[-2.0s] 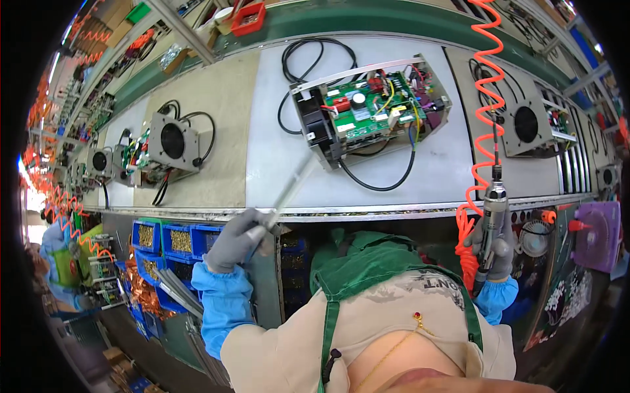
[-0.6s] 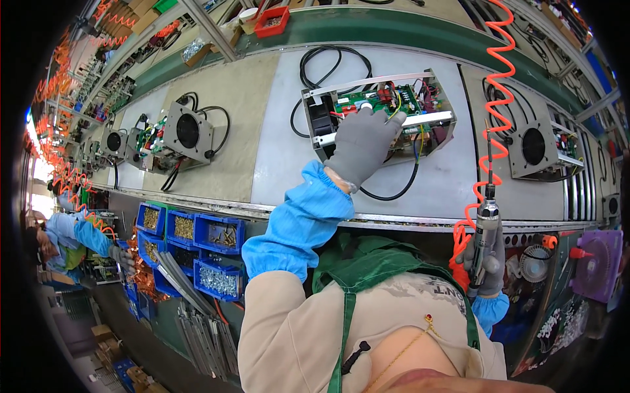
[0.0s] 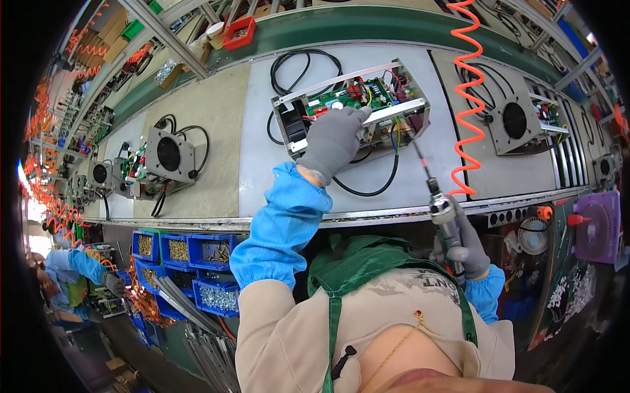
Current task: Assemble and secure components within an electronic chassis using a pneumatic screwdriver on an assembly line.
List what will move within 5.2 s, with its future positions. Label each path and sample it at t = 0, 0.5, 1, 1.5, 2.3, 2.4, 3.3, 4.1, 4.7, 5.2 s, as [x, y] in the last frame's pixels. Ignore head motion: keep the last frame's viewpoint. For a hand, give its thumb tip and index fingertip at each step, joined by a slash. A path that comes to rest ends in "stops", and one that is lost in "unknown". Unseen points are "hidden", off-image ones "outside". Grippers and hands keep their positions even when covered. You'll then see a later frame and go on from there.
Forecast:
pneumatic screwdriver: [445, 222] [423, 217] [420, 212] [415, 208] [415, 207] [414, 207] [413, 207] [413, 208] [410, 210] [408, 210]
left hand: [358, 128]/[368, 110] [363, 127]/[373, 109] [365, 129]/[375, 111] [308, 151]/[303, 135] [308, 169]/[288, 138] [311, 157]/[297, 127] [259, 212]/[254, 195] [202, 292]/[196, 293] [354, 113]/[358, 102] [364, 113]/[368, 106]
right hand: [451, 253]/[448, 196] [430, 245]/[424, 192] [432, 233]/[419, 193] [427, 231]/[418, 188] [424, 228]/[419, 188] [422, 228]/[418, 188] [420, 229]/[415, 198] [417, 230]/[415, 192] [415, 237]/[411, 190] [410, 239]/[409, 191]

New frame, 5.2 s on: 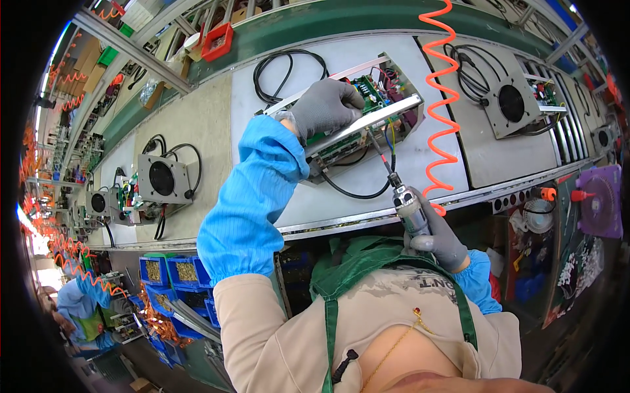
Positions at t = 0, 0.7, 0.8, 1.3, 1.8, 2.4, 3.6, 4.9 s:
silver metal rail: [362, 122] [362, 122] [361, 122] [361, 122] [359, 122] [357, 123] [335, 134] [342, 130]
pneumatic screwdriver: [411, 213] [412, 215] [412, 214] [411, 214] [410, 214] [410, 212] [407, 212] [371, 261]
left hand: [354, 116]/[358, 107] [357, 116]/[365, 102] [358, 117]/[368, 104] [360, 117]/[368, 103] [350, 131]/[363, 107] [332, 146]/[342, 124] [314, 157]/[303, 141] [222, 254]/[219, 248]
right hand: [415, 245]/[410, 191] [418, 244]/[413, 193] [417, 246]/[412, 192] [416, 245]/[412, 192] [419, 240]/[415, 188] [425, 237]/[413, 189] [424, 229]/[411, 193] [381, 293]/[365, 242]

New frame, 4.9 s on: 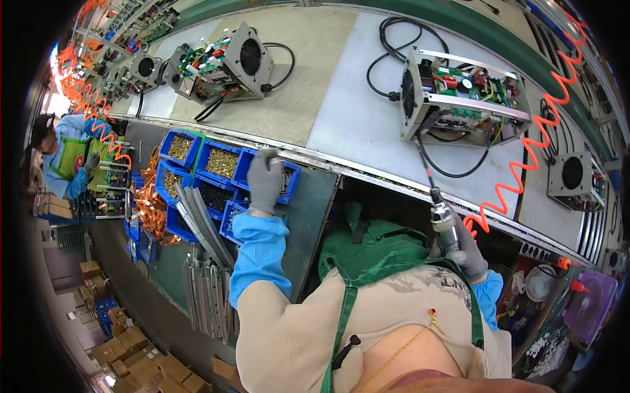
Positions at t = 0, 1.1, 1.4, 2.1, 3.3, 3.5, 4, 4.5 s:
pneumatic screwdriver: [445, 228] [443, 244] [438, 243] [443, 233] [470, 209] [465, 206] [460, 206] [455, 201]
long brass screw: hidden [390, 179] [381, 180] [386, 162] [446, 113] [445, 113] hidden hidden
left hand: [279, 159]/[279, 152] [388, 172]/[395, 168] [381, 178]/[388, 172] [257, 230]/[243, 220] [258, 161]/[258, 155] [307, 127]/[310, 117] [441, 90]/[443, 89] [439, 89]/[440, 89]
right hand: [451, 258]/[439, 211] [443, 275]/[439, 221] [442, 276]/[430, 223] [449, 262]/[436, 212] [469, 235]/[468, 186] [462, 230]/[466, 183] [458, 231]/[459, 185] [460, 221]/[450, 185]

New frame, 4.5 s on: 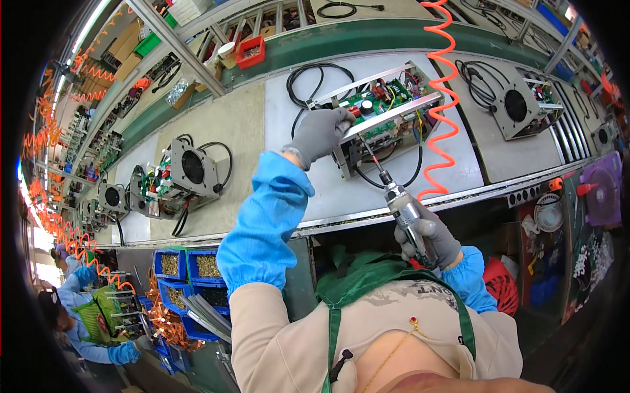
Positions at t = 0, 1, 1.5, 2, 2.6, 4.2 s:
pneumatic screwdriver: [406, 212] [400, 216] [397, 216] [398, 212] [407, 219] [478, 126]
left hand: [347, 123]/[350, 121] [348, 142]/[351, 129] [348, 139]/[351, 126] [351, 142]/[354, 120] [391, 194]/[406, 178] [240, 304]/[235, 303]
right hand: [415, 229]/[397, 200] [405, 239]/[403, 195] [398, 243]/[402, 195] [403, 238]/[403, 191] [406, 251]/[410, 192] [455, 132]/[457, 120]

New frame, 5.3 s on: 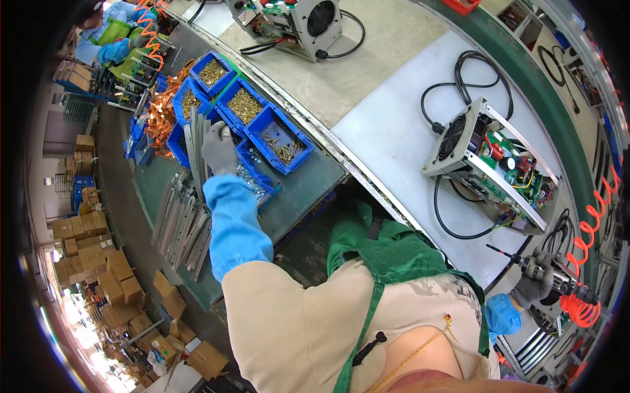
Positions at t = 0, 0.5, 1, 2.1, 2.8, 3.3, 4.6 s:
pneumatic screwdriver: [553, 277] [577, 279] [585, 238] [596, 225] [593, 283] [586, 306] [607, 263]
open electronic chassis with circuit board: [496, 169] [496, 169] [496, 169] [503, 170] [509, 180] [510, 179] [516, 180]
small black screw: hidden hidden [478, 183] [513, 165] [560, 199] [565, 229] [585, 205]
left hand: [229, 130]/[226, 127] [341, 159]/[341, 152] [472, 174]/[477, 180] [496, 79]/[501, 116] [499, 81]/[503, 111] [515, 183]/[521, 191] [549, 185]/[546, 178]
right hand: [546, 269]/[553, 253] [583, 286]/[594, 265] [603, 261]/[617, 220] [613, 247]/[622, 218] [602, 306]/[602, 297] [590, 329]/[600, 315] [610, 253]/[620, 240]

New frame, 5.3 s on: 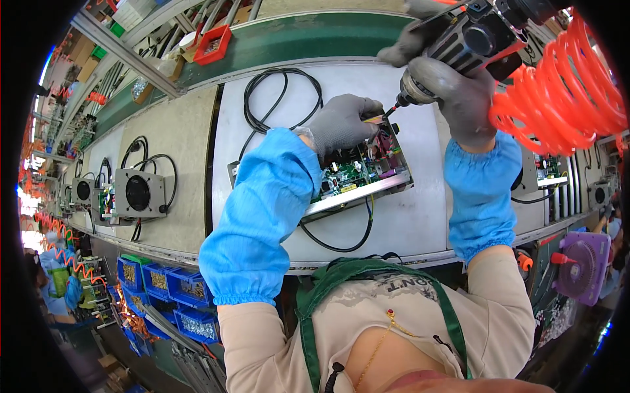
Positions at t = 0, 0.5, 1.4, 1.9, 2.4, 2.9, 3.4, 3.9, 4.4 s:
pneumatic screwdriver: [465, 47] [441, 37] [450, 29] [429, 27] [442, 33] [480, 59] [551, 116] [570, 192] [561, 194]
left hand: [374, 128]/[378, 108] [369, 131]/[382, 109] [375, 126]/[384, 107] [377, 128]/[381, 116] [383, 195]/[385, 172] [230, 282]/[224, 279] [189, 263]/[186, 250] [379, 190]/[390, 174] [383, 194]/[392, 183]
right hand: [412, 54]/[415, 17] [414, 65]/[391, 20] [420, 38]/[397, 12] [410, 40]/[384, 14] [427, 25]/[403, 18] [498, 38]/[466, 26] [534, 129]/[513, 56] [575, 211]/[588, 120] [566, 204]/[576, 122]

